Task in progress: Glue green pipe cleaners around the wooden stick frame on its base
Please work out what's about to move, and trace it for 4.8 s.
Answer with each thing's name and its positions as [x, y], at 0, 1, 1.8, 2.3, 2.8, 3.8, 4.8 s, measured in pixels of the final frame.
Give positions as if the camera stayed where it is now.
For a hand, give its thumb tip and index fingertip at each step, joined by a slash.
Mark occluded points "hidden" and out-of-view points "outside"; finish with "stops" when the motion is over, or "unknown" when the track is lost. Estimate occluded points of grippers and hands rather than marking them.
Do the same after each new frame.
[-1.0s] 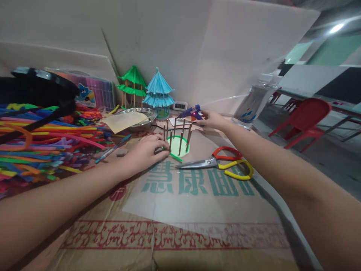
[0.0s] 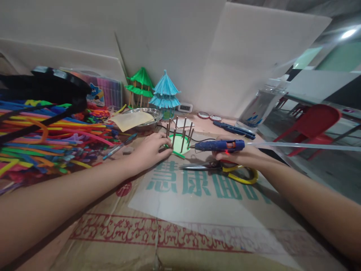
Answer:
blue hot glue gun: [221, 146] [210, 155] [211, 155] [225, 137] [202, 110] [198, 114] [198, 114]
right hand: [213, 157]/[218, 155] [200, 163]/[213, 159] [201, 163]/[213, 159] [217, 146]/[219, 148] [198, 118]/[200, 117] [219, 130]/[219, 125] [192, 153]/[195, 149]

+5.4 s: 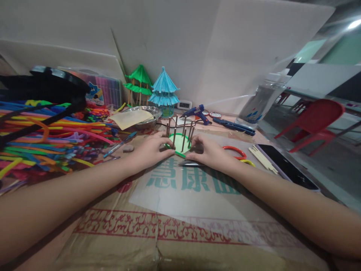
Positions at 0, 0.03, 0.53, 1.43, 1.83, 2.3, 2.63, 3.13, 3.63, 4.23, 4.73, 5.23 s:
left hand: [175, 151]/[173, 149] [175, 151]/[174, 149] [176, 150]/[175, 149] [176, 151]/[174, 148] [173, 154]/[171, 152] [175, 156]/[176, 153] [175, 155]/[176, 153] [175, 156]/[177, 155] [178, 157]/[179, 155] [176, 156]/[177, 154] [176, 155]/[177, 154] [174, 154]/[175, 152]
right hand: [186, 156]/[192, 148] [186, 156]/[192, 149] [185, 157]/[187, 157] [189, 153]/[187, 154] [190, 152]/[186, 154] [189, 152]/[185, 151] [190, 152]/[185, 152] [189, 151]/[186, 151] [189, 151]/[186, 152] [189, 152]/[186, 151] [193, 144]/[189, 143] [191, 152]/[187, 154]

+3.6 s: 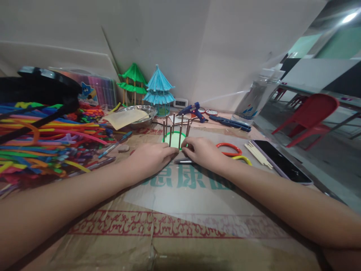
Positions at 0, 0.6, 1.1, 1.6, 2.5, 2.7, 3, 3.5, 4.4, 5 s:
wooden stick frame on base with green pipe cleaner rim: [175, 137] [176, 137] [177, 138] [182, 141] stops
right hand: [184, 149]/[182, 150] [185, 150]/[182, 150] [189, 142]/[185, 140] [186, 150]/[183, 152] [196, 141]/[189, 129] [196, 140]/[189, 129] [195, 140]/[189, 129] [195, 140]/[191, 130] [195, 140]/[190, 130] [200, 133]/[202, 135]

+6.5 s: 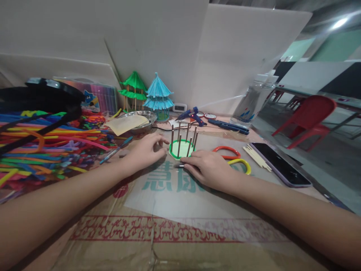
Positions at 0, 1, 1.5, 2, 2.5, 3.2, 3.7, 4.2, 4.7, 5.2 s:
left hand: [167, 149]/[168, 146] [178, 142]/[177, 137] [180, 151]/[182, 146] [173, 158]/[171, 161] [176, 156]/[176, 156] stops
right hand: [185, 165]/[181, 163] [189, 156]/[185, 155] [189, 155]/[185, 154] [186, 156]/[184, 157] [186, 154]/[184, 153] [186, 155]/[183, 155] [187, 155]/[184, 158] [188, 155]/[183, 156] [188, 145]/[185, 140] [184, 135]/[179, 135]

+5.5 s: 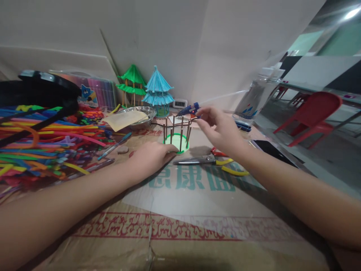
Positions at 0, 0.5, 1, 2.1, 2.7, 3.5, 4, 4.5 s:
wooden stick frame on base with green pipe cleaner rim: [177, 139] [175, 139] [184, 143] [185, 143] stops
left hand: [174, 154]/[176, 153] [174, 153]/[174, 153] [175, 154]/[176, 155] [178, 152]/[172, 155] [177, 153]/[176, 152] [173, 153]/[179, 153] [175, 151]/[178, 149] [181, 152]/[176, 131]
right hand: [198, 123]/[193, 116] [187, 135]/[183, 134] [194, 146]/[194, 146] [192, 148]/[194, 148] [193, 146]/[194, 147] [194, 146]/[194, 147] [194, 145]/[195, 146] [198, 137]/[200, 136]

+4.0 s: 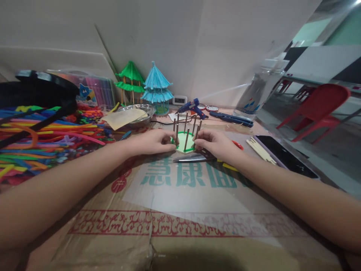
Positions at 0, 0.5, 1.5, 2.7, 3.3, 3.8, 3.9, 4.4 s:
left hand: [176, 148]/[178, 146] [182, 149]/[176, 128] [184, 150]/[183, 149] [185, 148]/[182, 147] [186, 148]/[185, 149] stops
right hand: [194, 142]/[195, 143] [199, 133]/[200, 132] [190, 150]/[192, 149] [194, 149]/[188, 149] stops

